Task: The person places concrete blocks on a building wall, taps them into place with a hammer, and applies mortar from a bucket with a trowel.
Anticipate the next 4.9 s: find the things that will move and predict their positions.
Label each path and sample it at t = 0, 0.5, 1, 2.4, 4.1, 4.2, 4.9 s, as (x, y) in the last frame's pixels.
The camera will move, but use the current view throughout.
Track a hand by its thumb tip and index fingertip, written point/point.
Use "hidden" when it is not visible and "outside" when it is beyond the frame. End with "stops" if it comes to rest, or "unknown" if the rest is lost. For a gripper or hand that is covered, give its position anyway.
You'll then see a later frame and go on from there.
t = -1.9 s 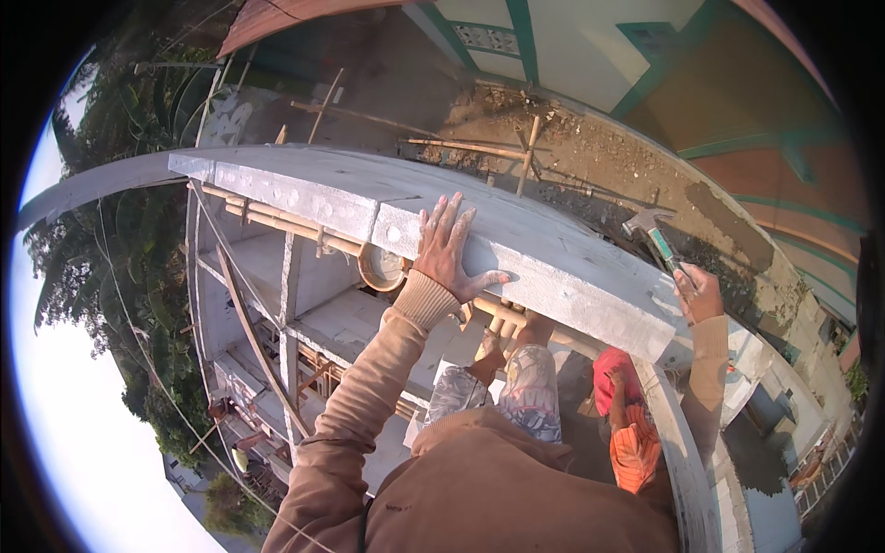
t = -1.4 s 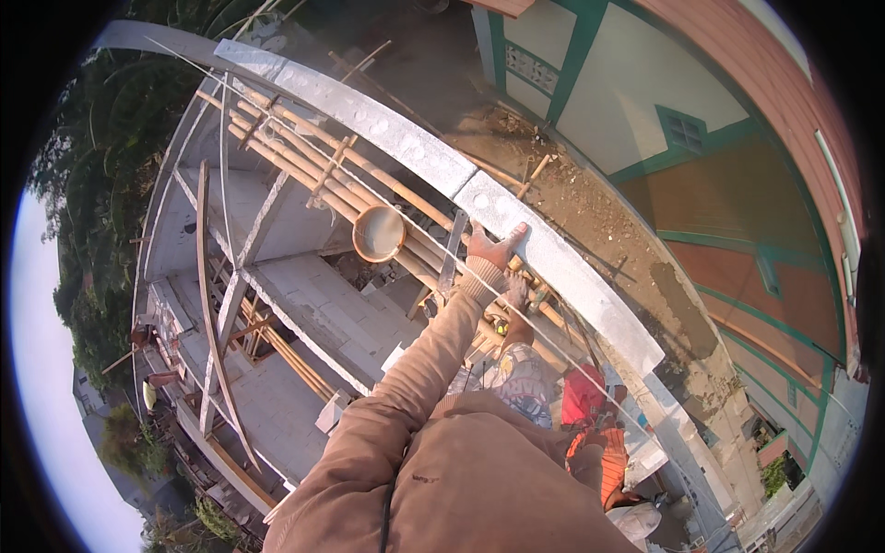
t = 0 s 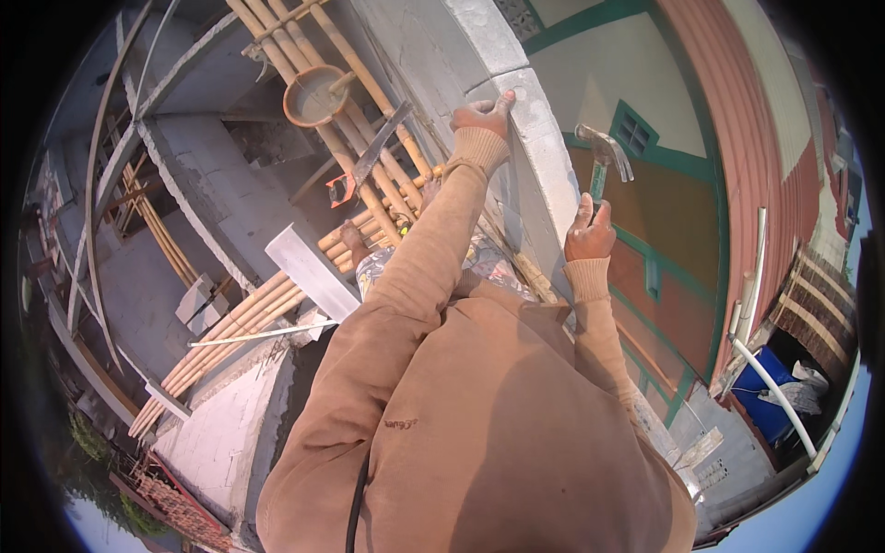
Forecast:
claw hammer with green handle: (600, 166) (622, 234) (584, 253) (587, 291) (589, 232) (587, 230) (585, 196)
left hand: (514, 101)/(497, 112) (516, 102)/(496, 114) (551, 141)/(520, 122) (562, 148)/(527, 143) (531, 116)/(503, 123) (529, 115)/(501, 122) (528, 113)/(497, 112)
right hand: (582, 204)/(593, 207) (585, 244)/(592, 250) (565, 271)/(579, 273) (570, 302)/(578, 308) (564, 248)/(572, 250) (561, 246)/(570, 248) (559, 219)/(568, 221)

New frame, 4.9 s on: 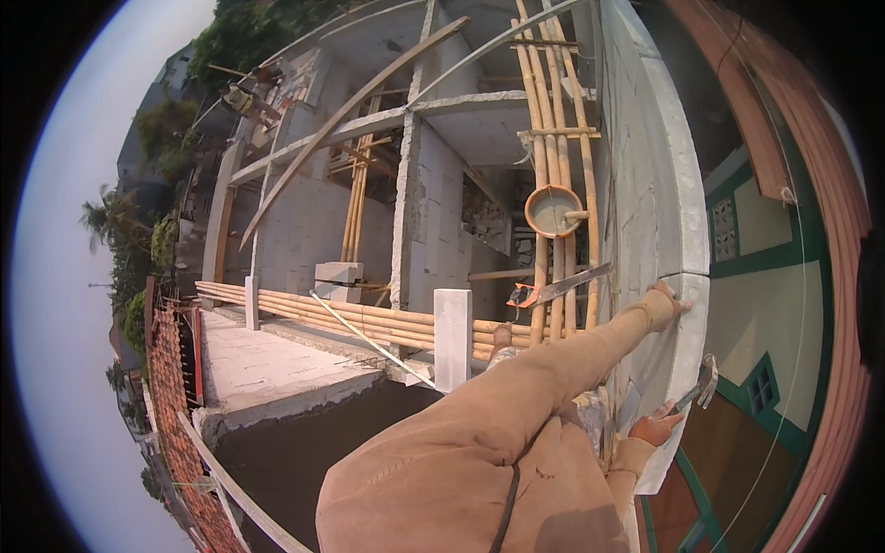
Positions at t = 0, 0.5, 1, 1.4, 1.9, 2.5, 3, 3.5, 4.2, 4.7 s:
claw hammer with green handle: (694, 393) (689, 377) (701, 374) (686, 361) (715, 343) (717, 352) (706, 360) (711, 362) (706, 360) (687, 345)
left hand: (688, 308)/(668, 299) (686, 305)/(663, 294) (688, 297)/(671, 301) (661, 291)/(655, 288) (670, 294)/(657, 307) (586, 320)/(580, 328) (683, 324)/(669, 323) (676, 322)/(666, 326) (665, 336)/(654, 335) (477, 346)/(469, 349)
right hand: (668, 401)/(672, 409) (672, 395)/(679, 397) (672, 390)/(677, 394) (661, 380)/(667, 388) (692, 359)/(690, 365) (699, 364)/(703, 376) (689, 373)/(692, 384) (691, 373)/(691, 384) (689, 371)/(691, 380) (685, 352)/(695, 355)

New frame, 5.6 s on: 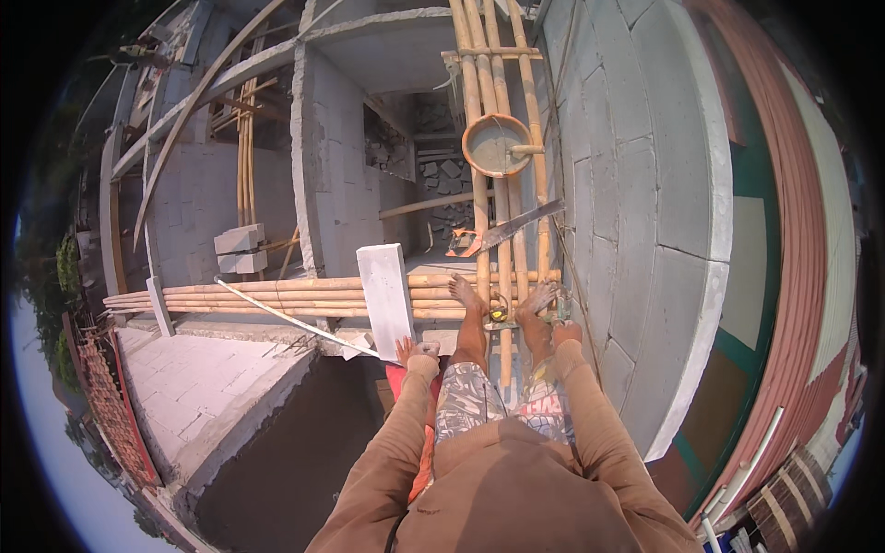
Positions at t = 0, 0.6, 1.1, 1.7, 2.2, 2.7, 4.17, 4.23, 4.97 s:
claw hammer with green handle: (564, 307) (535, 286) (511, 256) (507, 259) (506, 254) (515, 250) stops
wooden-handled trowel: (516, 149) (516, 149) (516, 149) (516, 149) (516, 149) (516, 149) (506, 163) (510, 171) (515, 177)
left hand: (438, 345)/(436, 351) (438, 326)/(436, 331) (441, 345)/(440, 347) (463, 347)/(454, 351) (467, 345)/(458, 350) (470, 347)/(461, 354) (482, 250)/(470, 247) (483, 223)/(469, 218) (506, 153)/(511, 167)
right hand: (556, 320)/(556, 326) (529, 306)/(540, 312) (507, 269)/(514, 277) (510, 269)/(518, 268) (514, 271)/(522, 264) (533, 181)/(540, 186) (528, 202)/(537, 197) (524, 203)/(533, 196) (519, 199)/(529, 200)

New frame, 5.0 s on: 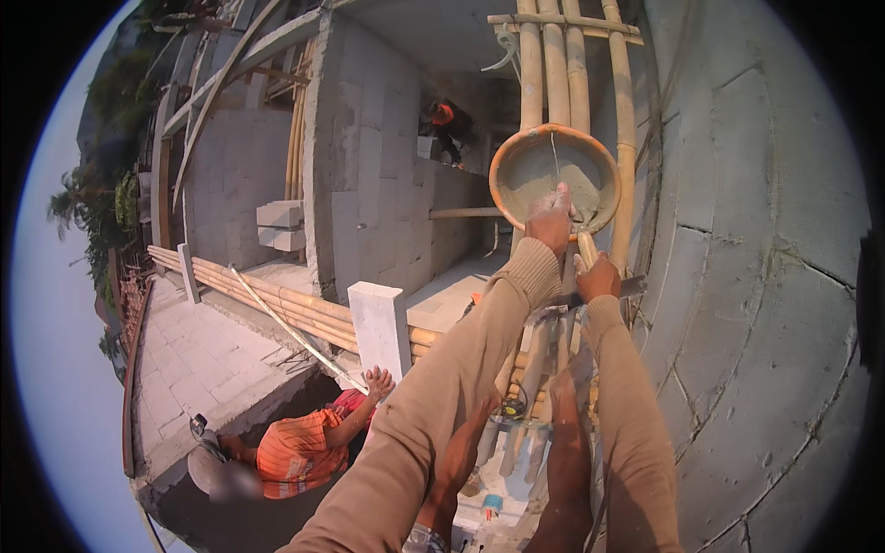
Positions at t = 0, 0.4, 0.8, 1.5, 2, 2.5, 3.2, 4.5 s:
wooden-handled trowel: (581, 221) (582, 245) (582, 254) (570, 264) (579, 258) (578, 259) (577, 254) (561, 260)
orange mortar bucket: (555, 182) (559, 225) (554, 236) stops
left hand: (565, 184)/(572, 212) (545, 227)/(551, 256) (504, 241)/(520, 258) (502, 240)/(517, 255) (499, 237)/(514, 255) (496, 236)/(510, 252) (491, 235)/(508, 246) (564, 304)/(569, 302)
right hand: (580, 259)/(598, 262) (571, 304)/(588, 304) (576, 322)/(595, 313) (567, 318)/(583, 314) (572, 316)/(589, 308) (573, 317)/(588, 311) (576, 304)/(589, 300) (575, 297)/(596, 284)

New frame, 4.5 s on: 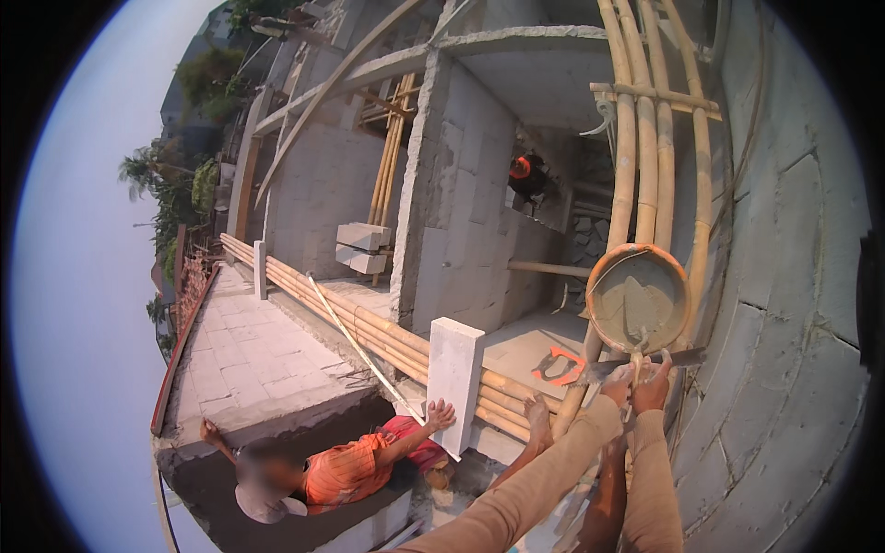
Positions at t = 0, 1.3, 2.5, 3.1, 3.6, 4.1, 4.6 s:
wooden-handled trowel: (640, 325) (661, 350) (767, 290) (797, 274) (795, 276) (809, 240) (806, 271)
left hand: (634, 366)/(638, 365) (529, 418)/(533, 429) (483, 506)/(476, 500) (488, 511)/(478, 505) stops
right hand: (646, 360)/(665, 350) (645, 396)/(659, 395) (748, 326)/(744, 340) (770, 310)/(770, 327) (777, 316)/(768, 331) (784, 276)/(777, 291) (784, 308)/(772, 315)

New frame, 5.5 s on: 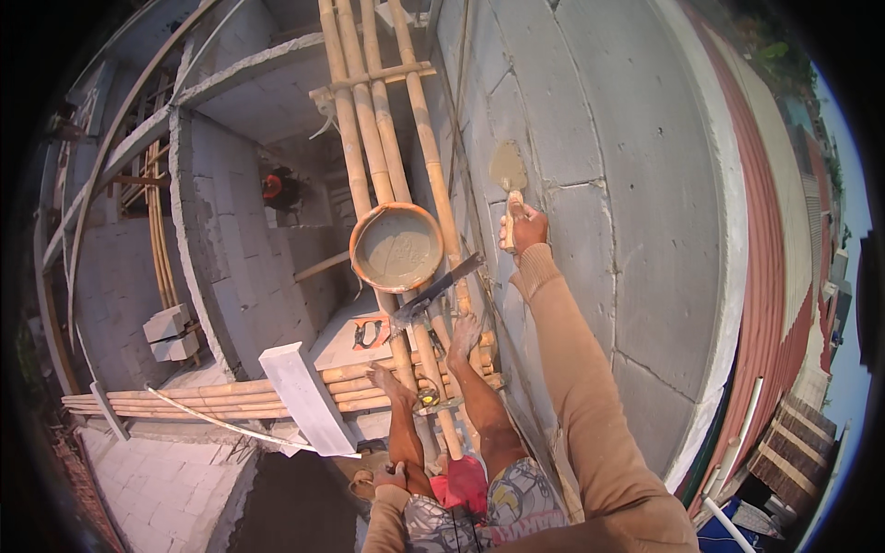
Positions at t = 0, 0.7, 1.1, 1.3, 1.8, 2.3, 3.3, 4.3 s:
wooden-handled trowel: (510, 176) (515, 160) (489, 178) (478, 153) (480, 142) (512, 224) (506, 249) (421, 251)
right hand: (512, 197)/(505, 208) (507, 189)/(501, 199) (491, 182)/(491, 191) (477, 158)/(476, 166) (486, 149)/(482, 159) (515, 256)/(511, 264) (509, 274)/(506, 285) (436, 276)/(448, 276)

